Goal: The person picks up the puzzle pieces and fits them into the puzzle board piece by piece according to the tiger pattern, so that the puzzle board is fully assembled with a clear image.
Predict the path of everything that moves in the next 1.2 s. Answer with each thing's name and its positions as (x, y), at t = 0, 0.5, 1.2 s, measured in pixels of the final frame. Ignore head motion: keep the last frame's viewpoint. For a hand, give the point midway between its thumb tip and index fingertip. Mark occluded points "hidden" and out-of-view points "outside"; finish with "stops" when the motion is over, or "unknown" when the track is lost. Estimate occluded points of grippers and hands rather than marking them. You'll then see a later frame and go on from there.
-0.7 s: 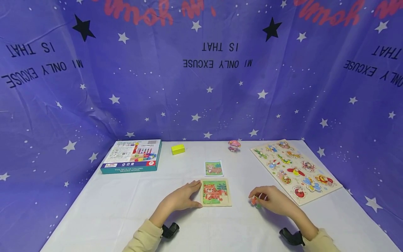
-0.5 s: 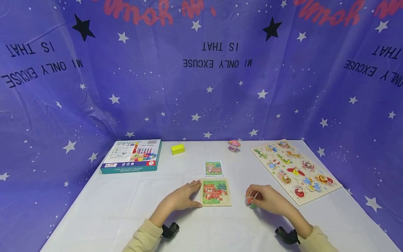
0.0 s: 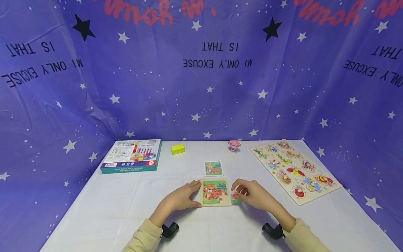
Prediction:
red and green puzzle piece: (236, 197) (226, 196) (223, 198)
right hand: (235, 196) (224, 196) (221, 198)

